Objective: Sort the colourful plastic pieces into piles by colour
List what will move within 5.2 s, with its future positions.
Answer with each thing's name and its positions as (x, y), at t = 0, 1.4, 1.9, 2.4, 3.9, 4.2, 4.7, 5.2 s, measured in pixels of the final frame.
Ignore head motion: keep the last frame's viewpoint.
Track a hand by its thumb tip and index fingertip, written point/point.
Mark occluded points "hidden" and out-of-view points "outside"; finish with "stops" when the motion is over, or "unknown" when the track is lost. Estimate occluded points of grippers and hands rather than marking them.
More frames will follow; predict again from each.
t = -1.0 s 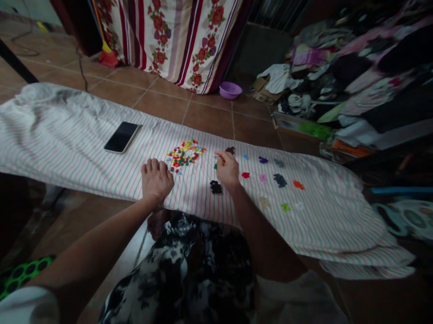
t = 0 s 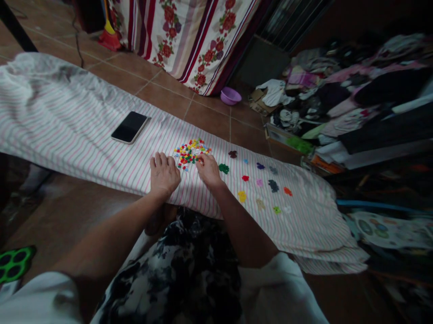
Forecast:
small green plastic piece: (196, 159) (235, 171) (229, 169) (229, 169) hidden hidden hidden hidden
small green plastic piece: hidden hidden hidden hidden (210, 156) (232, 159) (226, 165) (227, 167)
right hand: (199, 162)/(196, 159) (238, 174)/(233, 170) (233, 174)/(227, 167) (234, 171)/(229, 165) (214, 161)/(209, 156) (233, 163)/(230, 159) (230, 166)/(224, 164) (233, 168)/(225, 164)

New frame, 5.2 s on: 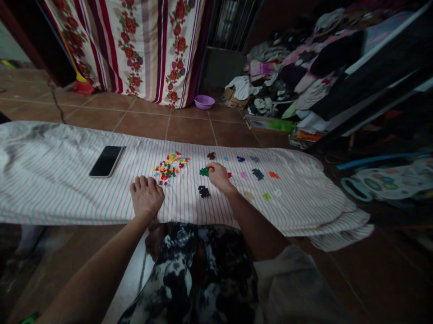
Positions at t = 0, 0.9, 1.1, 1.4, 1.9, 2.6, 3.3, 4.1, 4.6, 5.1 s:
small green plastic piece: hidden hidden (174, 171) (171, 172) (184, 166) (210, 168) (210, 170) hidden hidden hidden
right hand: (213, 169)/(205, 167) (200, 166)/(193, 164) (182, 171)/(177, 171) (175, 175)/(172, 173) (187, 168)/(184, 166) (215, 170)/(210, 167) (214, 170)/(208, 168) (182, 176)/(177, 175) (173, 177)/(168, 174) (177, 176)/(175, 174)

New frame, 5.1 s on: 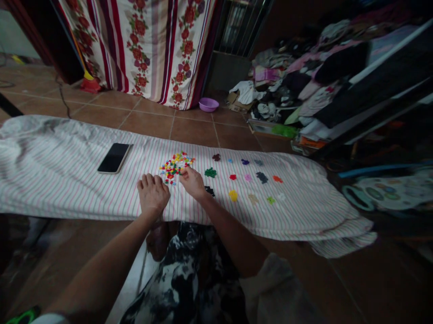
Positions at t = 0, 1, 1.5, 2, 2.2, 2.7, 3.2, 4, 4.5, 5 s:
small green plastic piece: (180, 173) (212, 170) hidden hidden hidden hidden hidden hidden hidden hidden
small green plastic piece: hidden hidden hidden hidden hidden (166, 183) (166, 181) (173, 179) (178, 177) (208, 172)
right hand: (183, 177)/(181, 175) (215, 171)/(210, 170) (202, 170)/(196, 168) (172, 184)/(169, 179) (173, 183)/(169, 178) (170, 183)/(168, 182) (167, 185)/(164, 180) (176, 179)/(176, 178) (179, 179)/(179, 176) (209, 174)/(207, 170)

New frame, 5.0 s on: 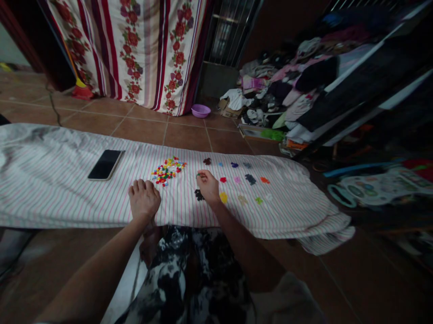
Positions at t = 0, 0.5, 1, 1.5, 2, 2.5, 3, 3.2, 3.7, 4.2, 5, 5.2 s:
small green plastic piece: (198, 176) (206, 174) (203, 174) (205, 174) hidden hidden hidden hidden hidden hidden hidden hidden
small green plastic piece: hidden hidden hidden hidden hidden (167, 176) (167, 176) (167, 176) (166, 176) (166, 176) (199, 169) (205, 170)
right hand: (199, 177)/(197, 173) (209, 175)/(205, 172) (207, 175)/(203, 172) (209, 173)/(204, 172) (208, 172)/(203, 168) (171, 178)/(166, 176) (167, 178)/(164, 174) (166, 178)/(163, 174) (166, 180)/(161, 177) (167, 177)/(164, 175) (201, 171)/(198, 168) (207, 171)/(204, 169)

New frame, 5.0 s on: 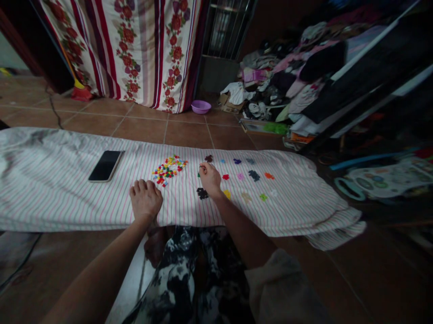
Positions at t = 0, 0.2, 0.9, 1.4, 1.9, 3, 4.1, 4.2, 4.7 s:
small green plastic piece: hidden hidden hidden hidden hidden (180, 169) (181, 168) (182, 167) (191, 167)
right hand: (203, 169)/(199, 166) (209, 169)/(206, 167) (212, 172)/(206, 169) (212, 173)/(206, 168) (206, 170)/(199, 167) (184, 170)/(180, 169) (184, 169)/(180, 167) (185, 169)/(180, 166) (195, 170)/(189, 168)

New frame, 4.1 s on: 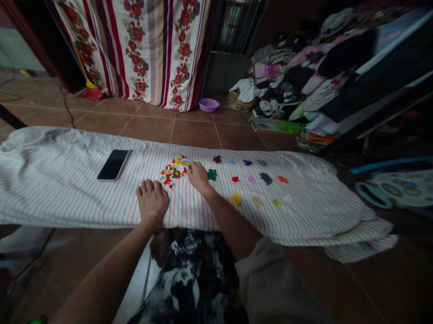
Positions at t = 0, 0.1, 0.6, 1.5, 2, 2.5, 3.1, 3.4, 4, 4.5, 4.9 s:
small green plastic piece: (188, 168) (189, 167) (199, 168) (216, 171) (214, 170) (214, 172) hidden hidden hidden hidden hidden
right hand: (191, 170)/(187, 167) (192, 170)/(187, 167) (203, 171)/(197, 168) (220, 173)/(213, 170) (219, 171)/(212, 167) (221, 174)/(214, 168) (207, 177)/(199, 173) (197, 168)/(191, 160) (188, 167)/(181, 158) (189, 156)/(183, 151) (176, 162)/(172, 159)

